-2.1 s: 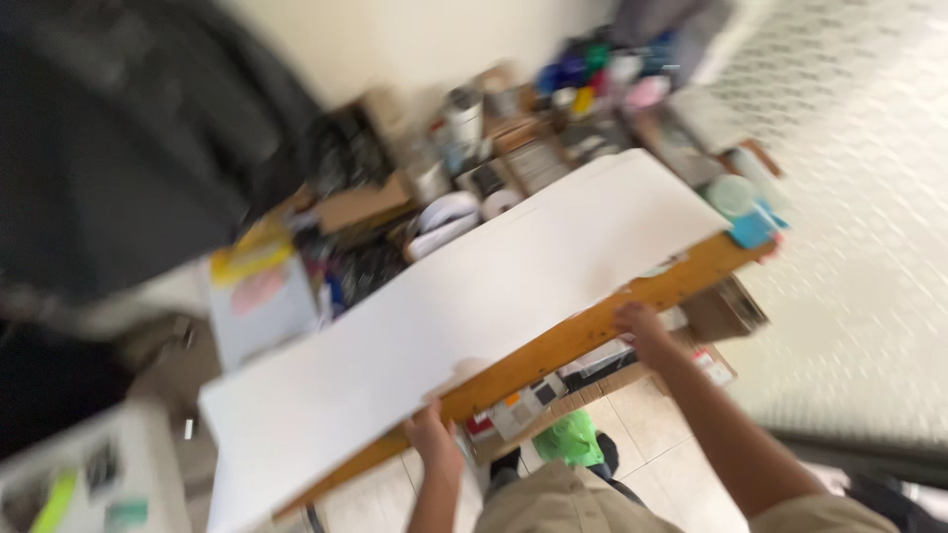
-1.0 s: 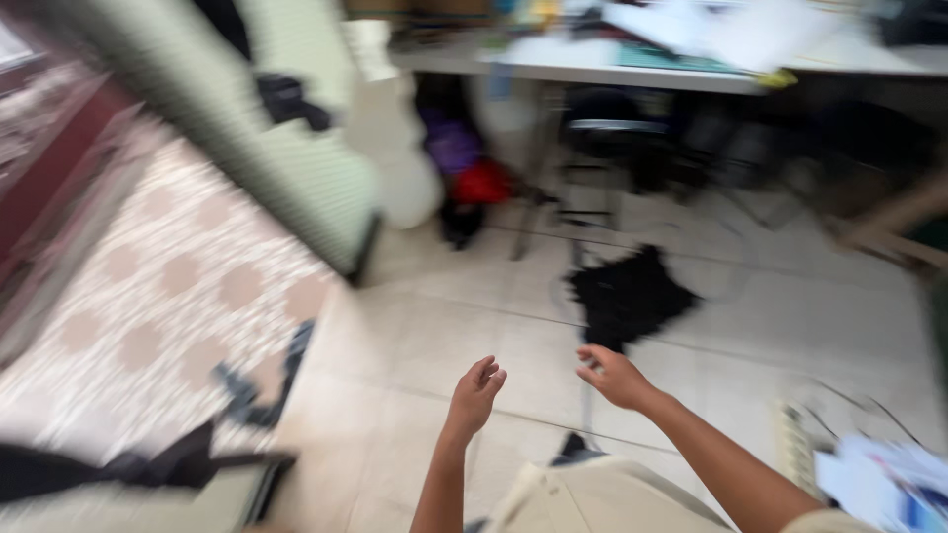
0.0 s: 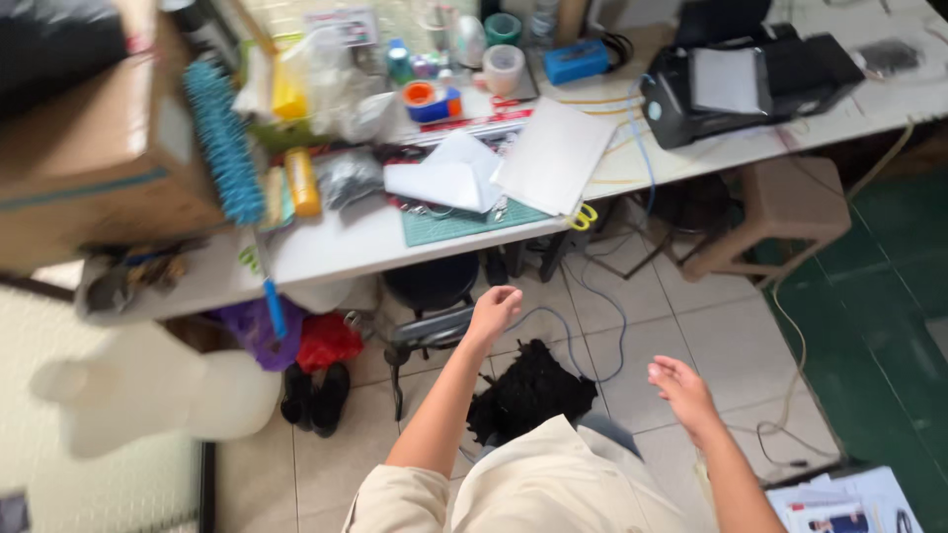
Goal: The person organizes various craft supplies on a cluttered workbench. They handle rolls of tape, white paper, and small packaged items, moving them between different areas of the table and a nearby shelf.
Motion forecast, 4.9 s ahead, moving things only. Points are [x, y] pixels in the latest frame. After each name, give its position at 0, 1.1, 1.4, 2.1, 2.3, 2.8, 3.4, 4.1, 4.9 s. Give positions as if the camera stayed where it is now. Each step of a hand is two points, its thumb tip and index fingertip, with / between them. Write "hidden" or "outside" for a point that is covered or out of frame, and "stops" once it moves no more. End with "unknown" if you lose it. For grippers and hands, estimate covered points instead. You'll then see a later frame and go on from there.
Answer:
pink paper pack in clear plastic: [554, 155] [566, 123] [560, 122] [594, 62] [596, 71] [616, 82] [658, 61] [731, 66] [741, 73]
left hand: [522, 289]/[521, 290] [541, 175]/[535, 181] [501, 182]/[483, 199] [542, 83]/[542, 74] [542, 77]/[537, 72] [575, 96]/[576, 83] [596, 92]/[599, 86] [649, 109]/[645, 112] [661, 127]/[638, 120]
right hand: [652, 368]/[652, 357] [577, 198]/[581, 191] [567, 182]/[566, 187] [649, 78]/[645, 77] [650, 72]/[643, 76] [653, 78]/[656, 74] [670, 88]/[669, 78] [744, 148]/[735, 155] [749, 154]/[729, 173]

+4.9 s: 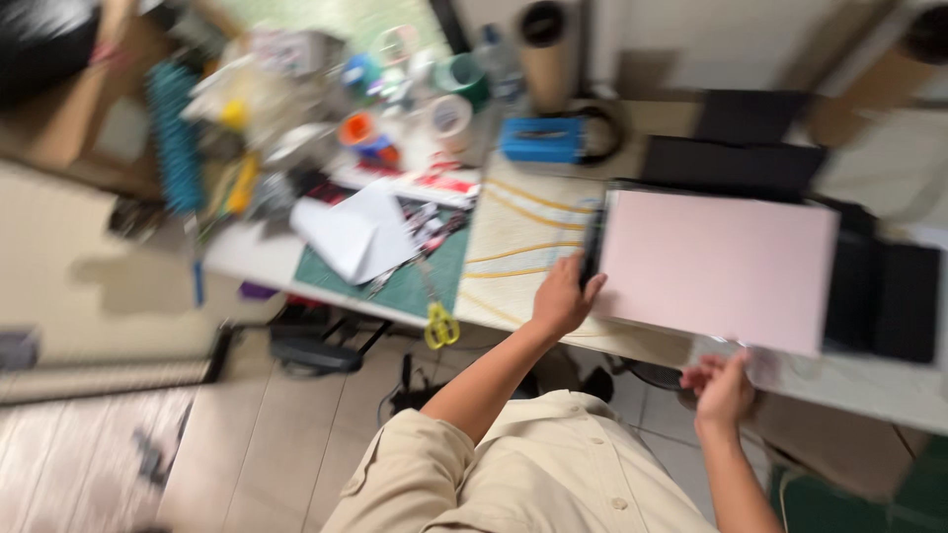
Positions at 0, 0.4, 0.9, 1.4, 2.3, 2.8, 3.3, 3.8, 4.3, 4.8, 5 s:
folded white paper sheet: [355, 232] [355, 232] [359, 222] [384, 200] outside outside outside outside outside outside outside
left hand: [598, 278]/[579, 253] [432, 297]/[404, 289] [378, 257]/[357, 253] [378, 257]/[386, 259] [647, 532]/[692, 527] outside outside outside outside outside outside
right hand: [738, 353]/[700, 360] [617, 323]/[610, 333] [536, 318]/[536, 320] [444, 316]/[470, 281] outside outside outside outside outside outside outside

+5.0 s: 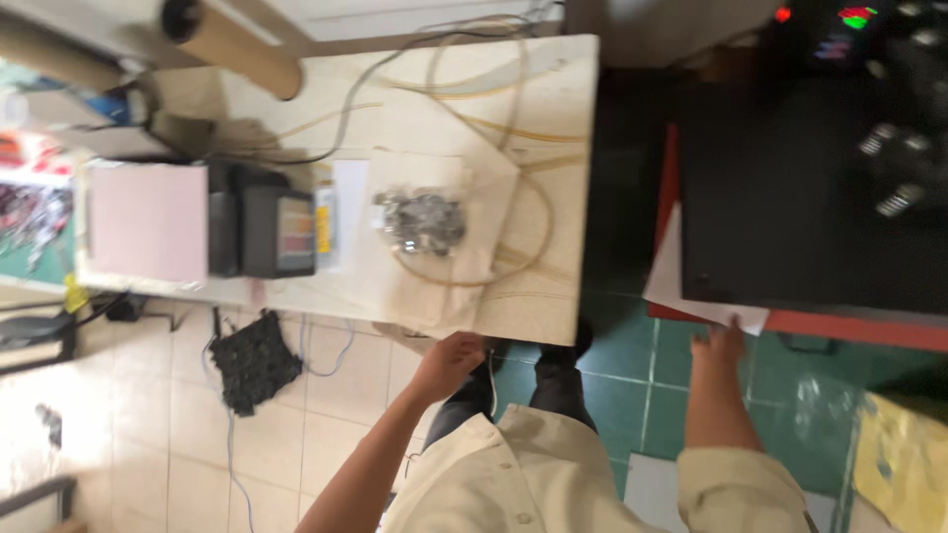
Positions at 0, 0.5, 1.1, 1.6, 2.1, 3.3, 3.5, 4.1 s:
clear bag of metal clips: [421, 222] [439, 214] [295, 391] [77, 525] outside outside outside outside
left hand: [477, 351]/[475, 337] [449, 238]/[433, 167] [307, 337]/[363, 333] [121, 532]/[153, 478] outside outside outside outside
right hand: [742, 309]/[729, 314] [617, 366]/[619, 375] [388, 359]/[384, 318] [163, 401]/[164, 401] [44, 476]/[48, 478] outside outside outside

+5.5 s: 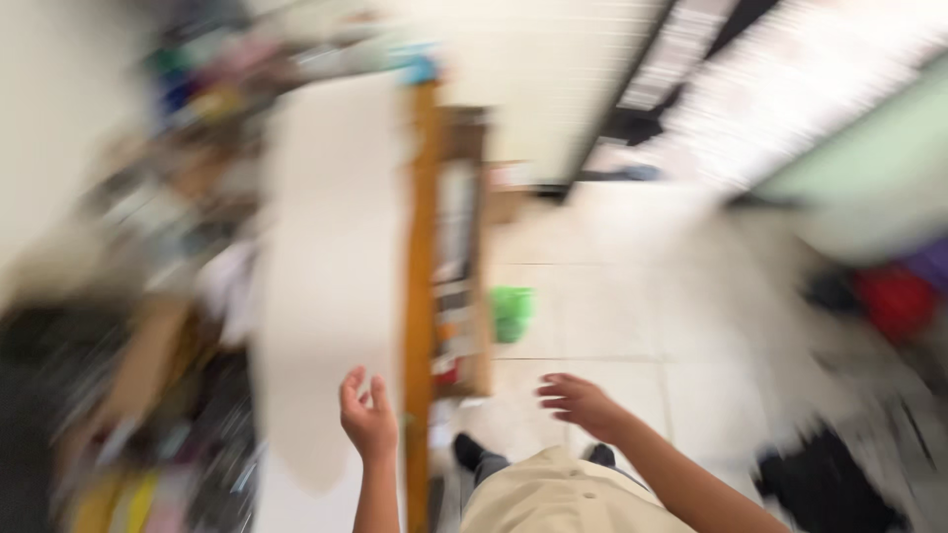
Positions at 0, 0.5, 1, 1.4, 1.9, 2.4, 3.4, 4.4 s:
left hand: [380, 379]/[358, 370] [910, 479]/[931, 450] [881, 434]/[888, 418] outside outside outside outside outside
right hand: [556, 379]/[542, 380] [849, 454]/[794, 432] outside outside outside outside outside outside

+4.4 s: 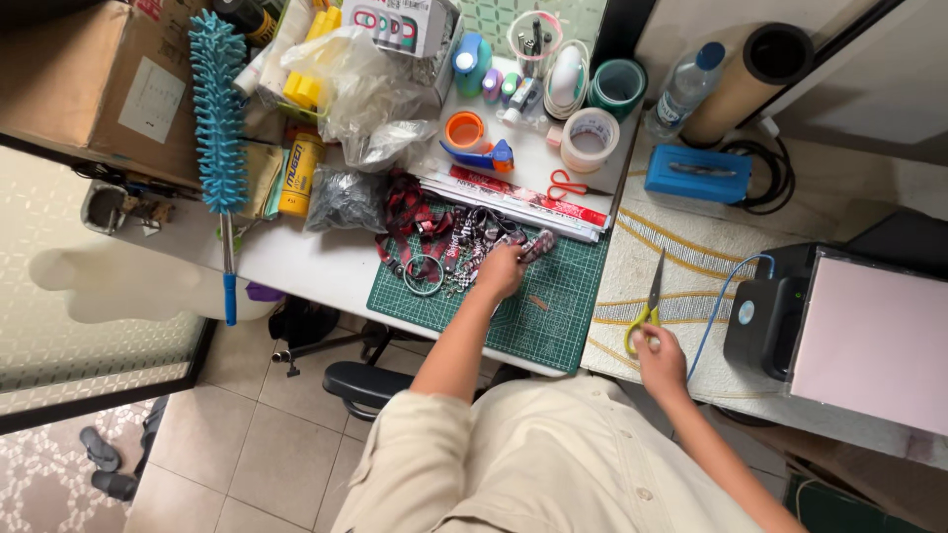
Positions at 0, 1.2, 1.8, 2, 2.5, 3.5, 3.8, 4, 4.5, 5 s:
bunch of printed lanyard straps: [496, 244] [472, 241] [542, 254] [547, 259] [541, 260] [589, 268] [572, 278] [567, 278] [559, 284] [549, 285]
thin tape ring: [422, 274] [422, 274] [422, 274] [422, 274] [422, 274] [422, 274] [422, 274] [422, 274] [422, 274] [386, 269]
left hand: [524, 263]/[527, 255] [458, 240]/[444, 220] [496, 261]/[488, 242] [494, 277]/[483, 260] [499, 241]/[502, 249] [516, 286]/[495, 289] [505, 262]/[502, 253] [478, 210]/[478, 202] [442, 229]/[443, 229] [404, 294]/[402, 283]
right hand: [632, 327]/[640, 319] [493, 248]/[490, 243] [545, 229]/[537, 228] [562, 237]/[547, 241] [538, 248]/[537, 246] [607, 258]/[593, 251] [595, 267]/[578, 264] [589, 265]/[572, 262] [579, 272]/[562, 268] [569, 271]/[551, 267]

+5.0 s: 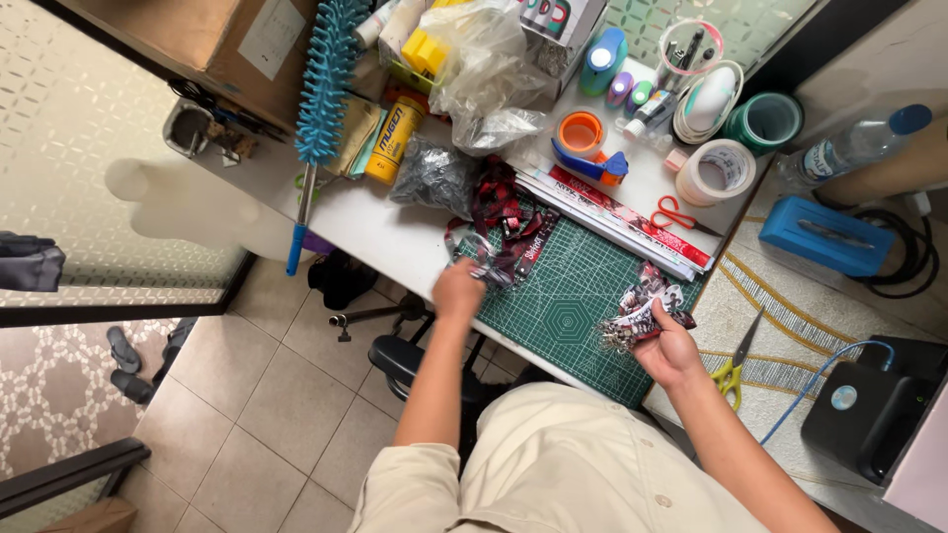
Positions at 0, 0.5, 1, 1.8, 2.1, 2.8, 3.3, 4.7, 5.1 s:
bunch of printed lanyard straps: [643, 311] [623, 301] [638, 310] [651, 303] [698, 358] [710, 387] [618, 431] [692, 478] [712, 485]
thin tape ring: [470, 252] [431, 229] stops
left hand: [476, 278]/[475, 266] [535, 260]/[525, 252] [536, 257]/[543, 267] [642, 335]/[637, 316] [676, 375]/[672, 358] [701, 429]/[685, 387] [646, 496]/[621, 440] [708, 470]/[705, 457] [727, 482]/[730, 474]
right hand: [658, 298]/[637, 288] [633, 286]/[616, 280] [644, 298]/[626, 292] [651, 306]/[626, 293] [699, 366]/[676, 349] [695, 414]/[692, 392] [621, 448]/[613, 444] [703, 522]/[686, 486] outside/[710, 510]

